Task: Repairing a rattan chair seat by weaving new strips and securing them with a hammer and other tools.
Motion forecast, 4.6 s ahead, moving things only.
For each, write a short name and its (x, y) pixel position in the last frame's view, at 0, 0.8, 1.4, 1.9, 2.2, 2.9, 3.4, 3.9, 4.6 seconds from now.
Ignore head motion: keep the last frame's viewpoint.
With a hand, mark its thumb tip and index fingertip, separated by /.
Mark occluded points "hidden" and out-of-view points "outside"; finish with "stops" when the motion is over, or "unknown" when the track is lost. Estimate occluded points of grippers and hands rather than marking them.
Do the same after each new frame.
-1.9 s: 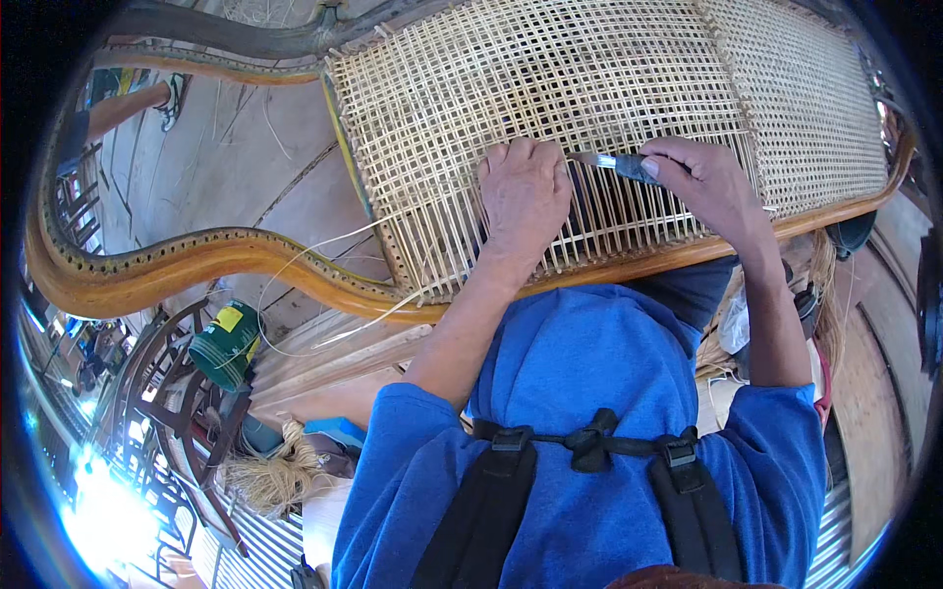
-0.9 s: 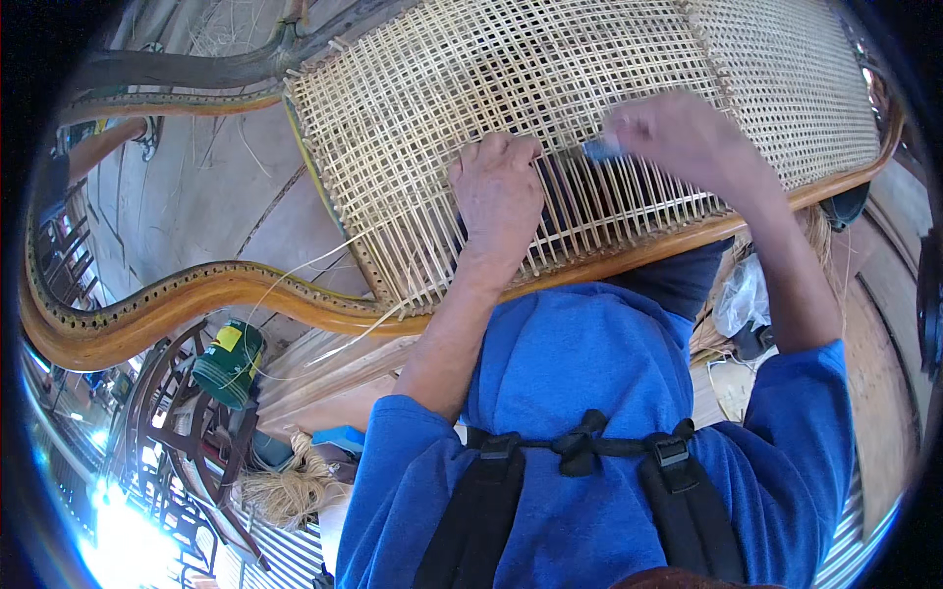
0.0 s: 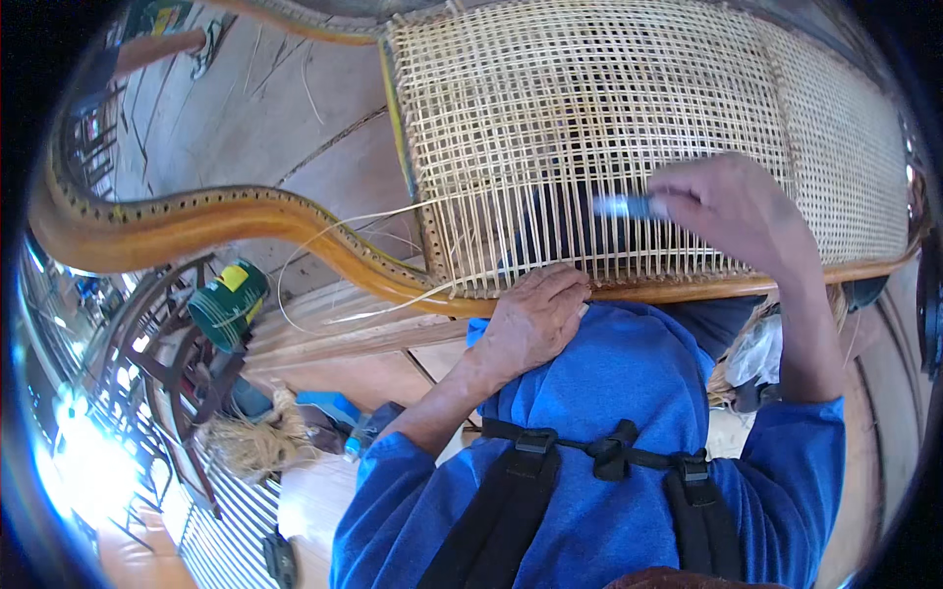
small knife with dark wrapped handle: (637, 206) (639, 164) (621, 172) (625, 178) (624, 190) (603, 232) (652, 168) (607, 134) (518, 64)
left hand: (575, 312)/(585, 289) (594, 294)/(595, 261) (603, 231)/(568, 193) (587, 244)/(572, 219) (578, 224)/(564, 224) (581, 302)/(586, 287) (572, 237)/(568, 228) (622, 186)/(617, 148) (560, 96)/(527, 80)
right hand: (660, 204)/(665, 201) (663, 174)/(657, 150) (643, 175)/(641, 158) (650, 187)/(650, 170) (640, 206)/(650, 199) (624, 217)/(641, 215) (669, 185)/(676, 171) (796, 297)/(783, 275) (732, 354)/(727, 346)

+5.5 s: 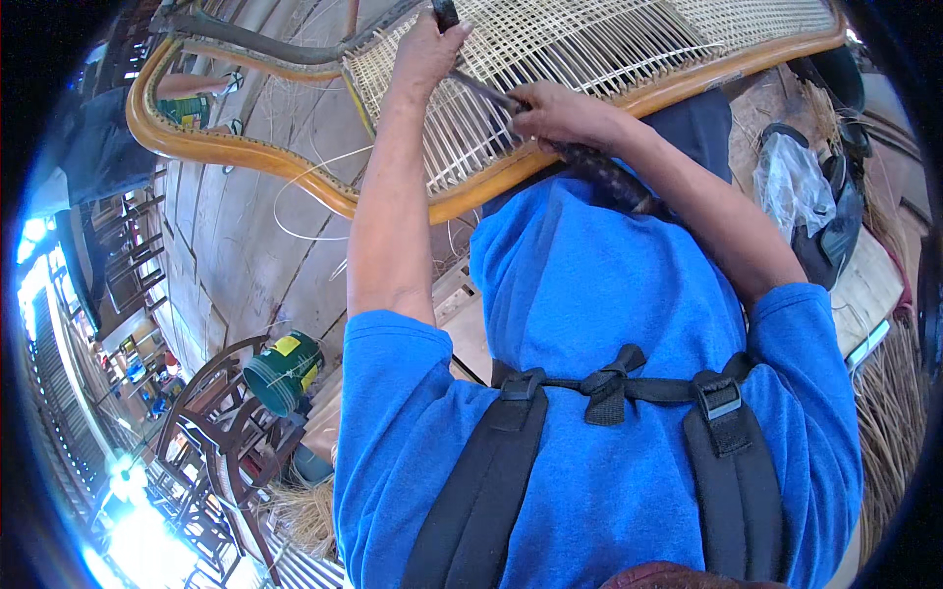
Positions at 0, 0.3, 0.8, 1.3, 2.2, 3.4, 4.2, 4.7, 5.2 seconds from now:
small knife with dark wrapped handle: (445, 16) (436, 16) (392, 45) (414, 48) (395, 50) (407, 61) (408, 70) (406, 78) (413, 79)
hammer with black wrapped handle: (553, 135) (556, 133) (568, 98) (543, 120) (540, 103) (519, 113) (539, 136) (556, 133) (560, 134)
left hand: (467, 27)/(447, 31) (458, 25)/(442, 30) (416, 32)/(413, 38) (435, 41)/(439, 62) (411, 36)/(414, 44) (420, 47)/(423, 52) (425, 55)/(428, 61) (425, 60)/(427, 64) (432, 63)/(435, 68)
right hand: (513, 134)/(518, 131) (522, 130)/(527, 128) (545, 58)/(540, 73) (513, 77)/(517, 102) (512, 60)/(508, 84) (491, 73)/(488, 97) (506, 95)/(509, 121) (523, 90)/(525, 117) (525, 90)/(526, 119)

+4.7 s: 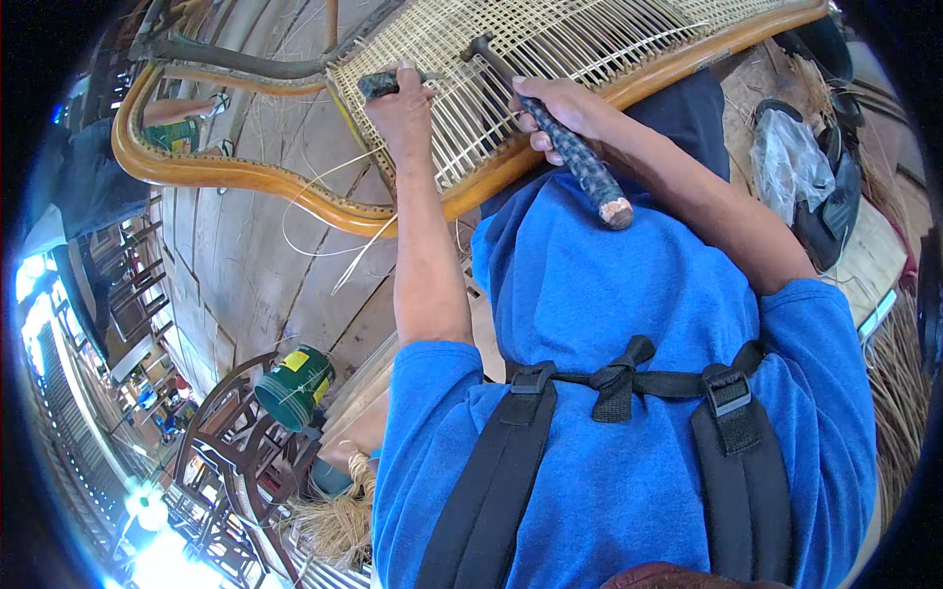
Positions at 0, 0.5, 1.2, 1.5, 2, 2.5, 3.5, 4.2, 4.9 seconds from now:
small knife with dark wrapped handle: (392, 82) (399, 84) (408, 62) (402, 68) (395, 68) (416, 37) (422, 54) (421, 38) (437, 24)
hammer with black wrapped handle: (550, 127) (554, 127) (552, 117) (556, 118) (570, 102) (579, 87) (577, 111) (581, 94) (568, 75)
left hand: (410, 63)/(412, 67) (417, 66)/(421, 70) (427, 51)/(429, 60) (426, 51)/(425, 58) (421, 47)/(420, 53) (443, 24)/(440, 29) (445, 35)/(445, 41) (437, 20)/(439, 25) (458, 11)/(460, 19)
right hand: (513, 86)/(516, 112) (514, 85)/(518, 114) (516, 79)/(518, 105) (523, 81)/(523, 106) (543, 58)/(544, 88) (553, 43)/(548, 68) (547, 72)/(544, 96) (557, 50)/(551, 77) (543, 39)/(538, 60)

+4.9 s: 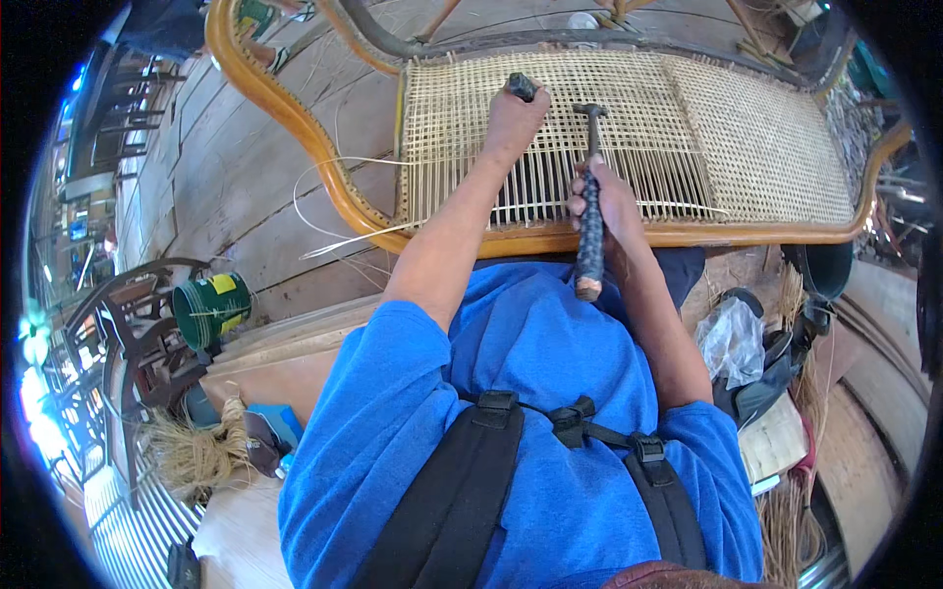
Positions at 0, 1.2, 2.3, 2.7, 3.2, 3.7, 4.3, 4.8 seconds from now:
small knife with dark wrapped handle: (525, 88) (512, 95) (516, 95) (505, 86) (508, 84) (511, 86) (512, 106) (524, 101)
hammer with black wrapped handle: (592, 197) (598, 214) (576, 213) (585, 205) (578, 197) (575, 194) (608, 231) (606, 232)
left hand: (548, 90)/(544, 95) (540, 95)/(534, 100) (541, 95)/(536, 99) (530, 82)/(526, 85) (532, 81)/(527, 84) (537, 84)/(532, 85) (538, 105)/(533, 109) (549, 104)/(546, 112)
right hand: (594, 159)/(579, 172) (599, 175)/(581, 187) (572, 171)/(559, 188) (587, 162)/(573, 178) (579, 152)/(565, 169) (578, 149)/(565, 168) (609, 188)/(592, 202) (607, 188)/(589, 200)

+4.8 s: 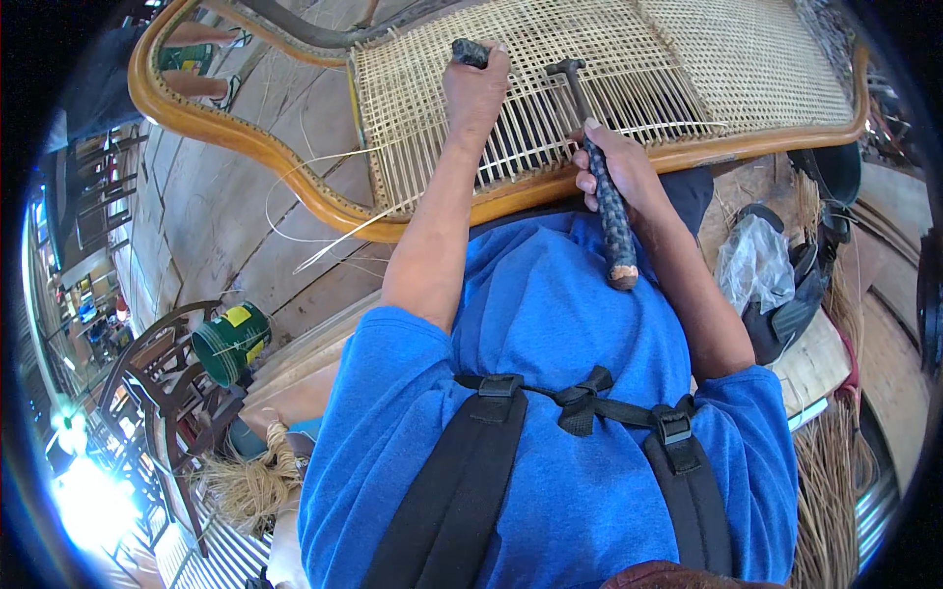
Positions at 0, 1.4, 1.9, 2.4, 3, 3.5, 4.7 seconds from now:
small knife with dark wrapped handle: (476, 54) (496, 47) (486, 37) (499, 32) (512, 35) (499, 24) (675, 195)
hammer with black wrapped handle: (600, 169) (636, 156) (631, 143) (631, 136) (637, 134) (633, 119) hidden
left hand: (503, 50)/(503, 59) (529, 42)/(525, 46) (517, 28)/(514, 32) (531, 29)/(530, 35) (548, 31)/(542, 37) (531, 17)/(529, 24) (703, 204)/(728, 150)
right hand: (588, 122)/(573, 139) (623, 117)/(604, 135) (620, 105)/(600, 121) (615, 100)/(597, 115) (618, 96)/(599, 114) (620, 82)/(600, 100) (693, 229)/(682, 228)

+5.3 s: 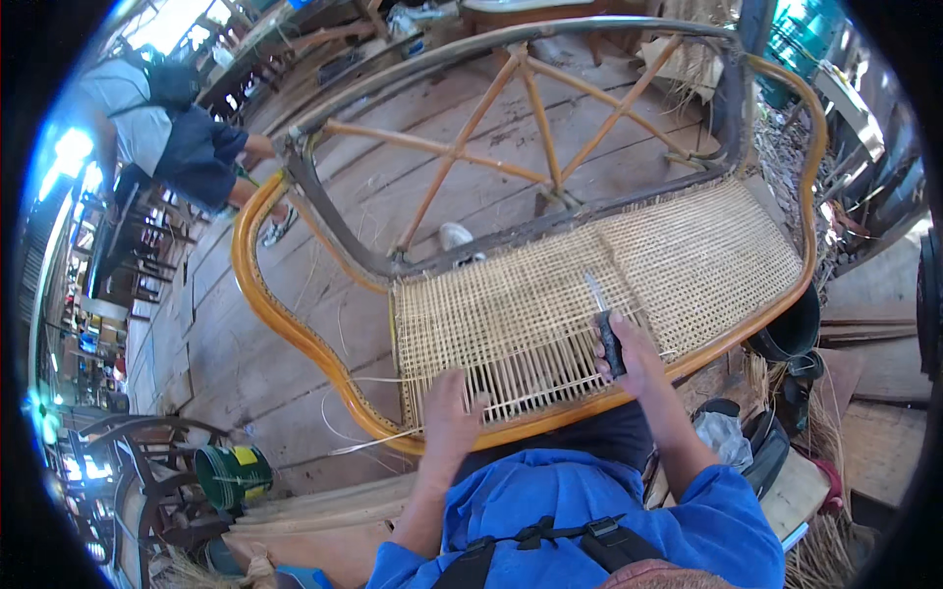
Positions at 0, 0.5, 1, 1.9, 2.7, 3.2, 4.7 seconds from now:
small knife with dark wrapped handle: (604, 324) (533, 380) (504, 366) hidden (680, 491) hidden hidden
black-handled snips: hidden hidden hidden hidden (647, 520) (662, 483) (632, 431)
left hand: (485, 401)/(461, 375) (400, 393)/(392, 375) (404, 382)/(396, 382) (403, 370)/(390, 377) (398, 365)/(393, 364) (397, 373)/(390, 375) (398, 383)/(393, 376)
right hand: (618, 316)/(600, 326) (527, 371)/(531, 369) (499, 349)/(518, 350) (654, 508)/(656, 504) (645, 527)/(652, 518) (661, 480)/(656, 459) (610, 422)/(622, 429)

